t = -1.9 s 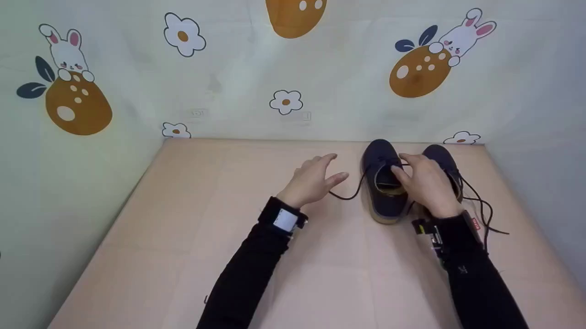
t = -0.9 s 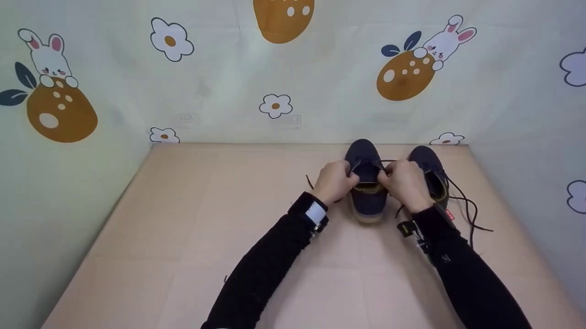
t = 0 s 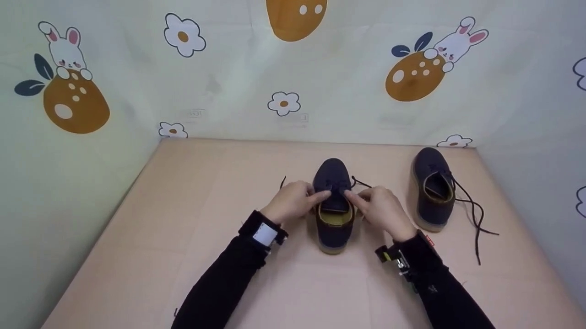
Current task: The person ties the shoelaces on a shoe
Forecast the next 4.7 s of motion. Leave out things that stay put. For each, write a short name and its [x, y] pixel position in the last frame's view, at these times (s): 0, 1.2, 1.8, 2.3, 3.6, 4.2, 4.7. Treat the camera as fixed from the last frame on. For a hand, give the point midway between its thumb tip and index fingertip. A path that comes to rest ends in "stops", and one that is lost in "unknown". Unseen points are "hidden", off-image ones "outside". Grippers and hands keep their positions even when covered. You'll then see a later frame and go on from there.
left hand: [318, 201] [305, 157] [305, 152] [361, 156] [314, 166] [324, 178] [322, 182]
right hand: [344, 203] [368, 163] [379, 160] [384, 159] [345, 146] [349, 185] [366, 184]

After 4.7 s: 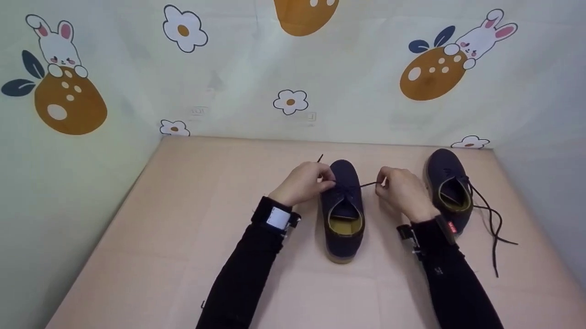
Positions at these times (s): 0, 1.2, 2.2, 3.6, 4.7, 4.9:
right hand: [377, 188] [412, 175] [358, 174] [359, 192] [361, 191] [374, 186]

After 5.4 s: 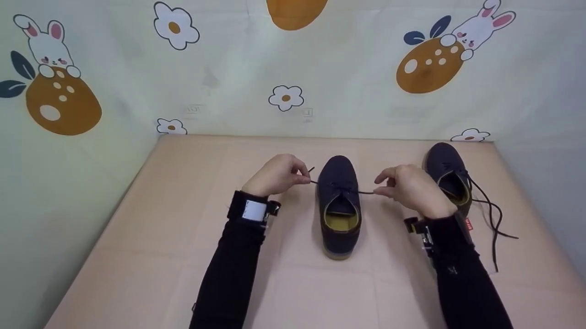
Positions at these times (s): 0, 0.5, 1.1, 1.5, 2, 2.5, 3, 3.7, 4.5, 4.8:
left hand: [305, 185] [304, 184] [299, 174] [311, 146] [309, 155] [305, 179] [320, 198] [322, 173] [326, 166] [332, 180]
right hand: [372, 191] [360, 198] [376, 197] [380, 195] [377, 190] [376, 187] [376, 185] [362, 174] [374, 167] [374, 167]

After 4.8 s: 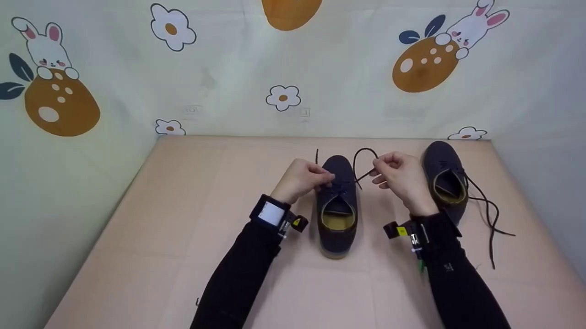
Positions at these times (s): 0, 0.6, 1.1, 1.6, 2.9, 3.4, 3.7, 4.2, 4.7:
left hand: [329, 179] [328, 178] [326, 183] [327, 176] [310, 194] [310, 194] [296, 192] [305, 174] [309, 166]
right hand: [371, 166] [339, 148] [333, 171] [326, 193] [345, 186] [341, 186] [343, 180] stops

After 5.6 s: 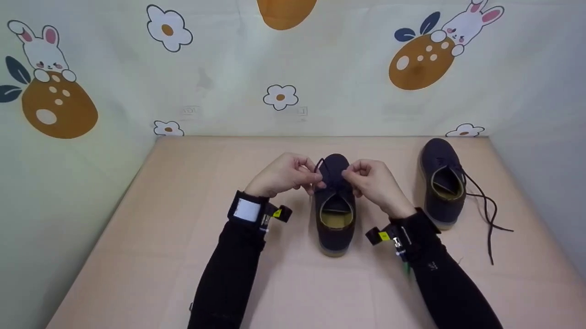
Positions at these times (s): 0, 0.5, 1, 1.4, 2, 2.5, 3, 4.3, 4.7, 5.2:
left hand: [317, 180] [318, 178] [328, 181] [327, 178] [334, 189] [334, 183] stops
right hand: [341, 178] [341, 179] [341, 178] [341, 178] [341, 176] [341, 176] [337, 178] [347, 186] [336, 183] [332, 188]

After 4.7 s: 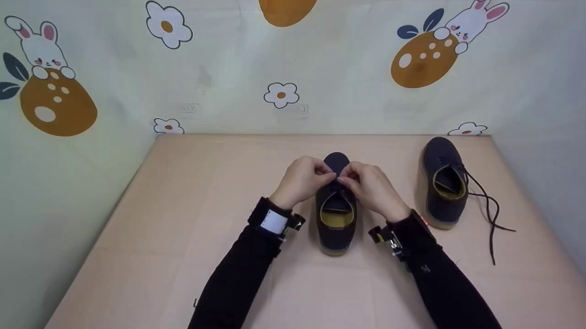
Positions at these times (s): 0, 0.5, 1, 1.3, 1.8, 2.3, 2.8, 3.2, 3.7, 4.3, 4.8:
left hand: [331, 178] [333, 178] [337, 179] [335, 179] [343, 195] [330, 176] [332, 185] [329, 183] [319, 181] [313, 186] [313, 182]
right hand: [337, 182] [333, 187] [333, 187] [340, 186] [342, 183] [339, 184] [336, 184] [343, 178] [349, 186] [355, 193] [360, 188]

